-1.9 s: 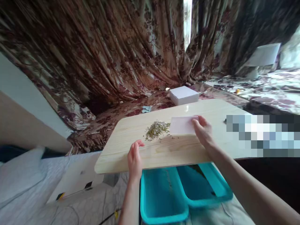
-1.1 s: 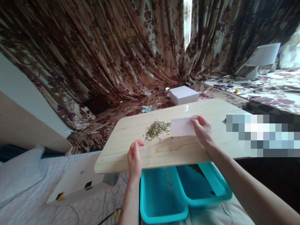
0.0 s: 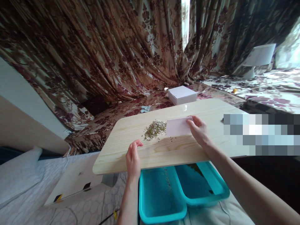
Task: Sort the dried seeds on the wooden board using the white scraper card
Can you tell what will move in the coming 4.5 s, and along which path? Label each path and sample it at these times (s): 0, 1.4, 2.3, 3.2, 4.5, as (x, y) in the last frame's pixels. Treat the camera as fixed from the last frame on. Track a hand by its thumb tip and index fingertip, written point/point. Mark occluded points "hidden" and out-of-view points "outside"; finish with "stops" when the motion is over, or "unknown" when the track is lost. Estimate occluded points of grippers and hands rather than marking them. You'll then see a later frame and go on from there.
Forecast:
white scraper card: (179, 128) (179, 133) (195, 146) (179, 124) (182, 127)
right hand: (187, 121)/(186, 119) (185, 122)/(183, 123) (200, 131)/(198, 131) (187, 119)/(186, 117) (190, 119)/(189, 118)

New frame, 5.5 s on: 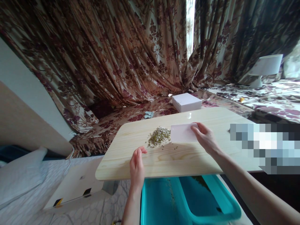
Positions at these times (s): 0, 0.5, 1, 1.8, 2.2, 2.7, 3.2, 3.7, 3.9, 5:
white scraper card: (184, 133) (183, 133) (177, 133) (183, 132) (178, 132) (176, 132) (177, 133) (170, 136) (168, 137) (167, 136)
right hand: (191, 126)/(190, 125) (190, 126)/(190, 125) (183, 125)/(182, 126) (189, 124)/(188, 125) (184, 123)/(183, 124) (182, 123)/(181, 124) (182, 123)/(182, 124) (173, 124)/(174, 127) (171, 124)/(171, 127) (170, 124)/(170, 127)

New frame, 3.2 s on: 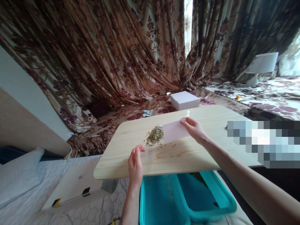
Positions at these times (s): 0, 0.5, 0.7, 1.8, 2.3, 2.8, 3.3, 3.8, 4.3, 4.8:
white scraper card: (175, 131) (168, 134) (166, 135) (166, 134) (170, 138) (161, 147) (164, 146) (169, 134) (172, 143) (161, 150)
right hand: (180, 121)/(180, 122) (171, 122)/(172, 125) (169, 122)/(169, 125) (168, 122)/(169, 125) (171, 124)/(172, 127) (163, 134)/(162, 134) (166, 132)/(164, 132) (173, 125)/(172, 126) (176, 133)/(176, 134) (162, 136)/(162, 136)

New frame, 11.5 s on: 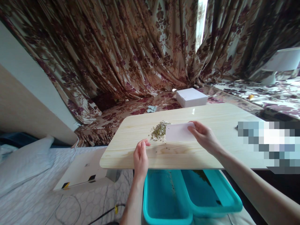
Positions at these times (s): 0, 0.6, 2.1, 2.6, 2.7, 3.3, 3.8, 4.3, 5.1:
white scraper card: (180, 133) (174, 133) (166, 156) (190, 176) (190, 174) (208, 155) (189, 126) (186, 127) (186, 128)
left hand: (143, 142)/(148, 141) (140, 142)/(147, 141) (131, 139)/(140, 138) (138, 140)/(146, 138) (138, 139)/(146, 138) (141, 141)/(147, 139) stops
right hand: (187, 126)/(185, 125) (184, 128)/(182, 126) (170, 142)/(165, 143) (192, 155)/(183, 155) (194, 153)/(186, 152) (216, 145)/(213, 145) (197, 121)/(196, 119) (193, 121)/(191, 120) (193, 122)/(191, 121)

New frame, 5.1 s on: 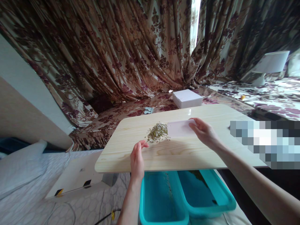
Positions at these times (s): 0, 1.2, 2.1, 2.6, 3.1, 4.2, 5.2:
white scraper card: (181, 129) (181, 130) (176, 128) (177, 130) (178, 131) (172, 131) (174, 132)
right hand: (188, 123)/(186, 122) (189, 124)/(187, 123) (184, 122)/(182, 121) (183, 122)/(181, 122) (185, 124)/(183, 123) (180, 124)/(177, 122) (181, 125)/(177, 124)

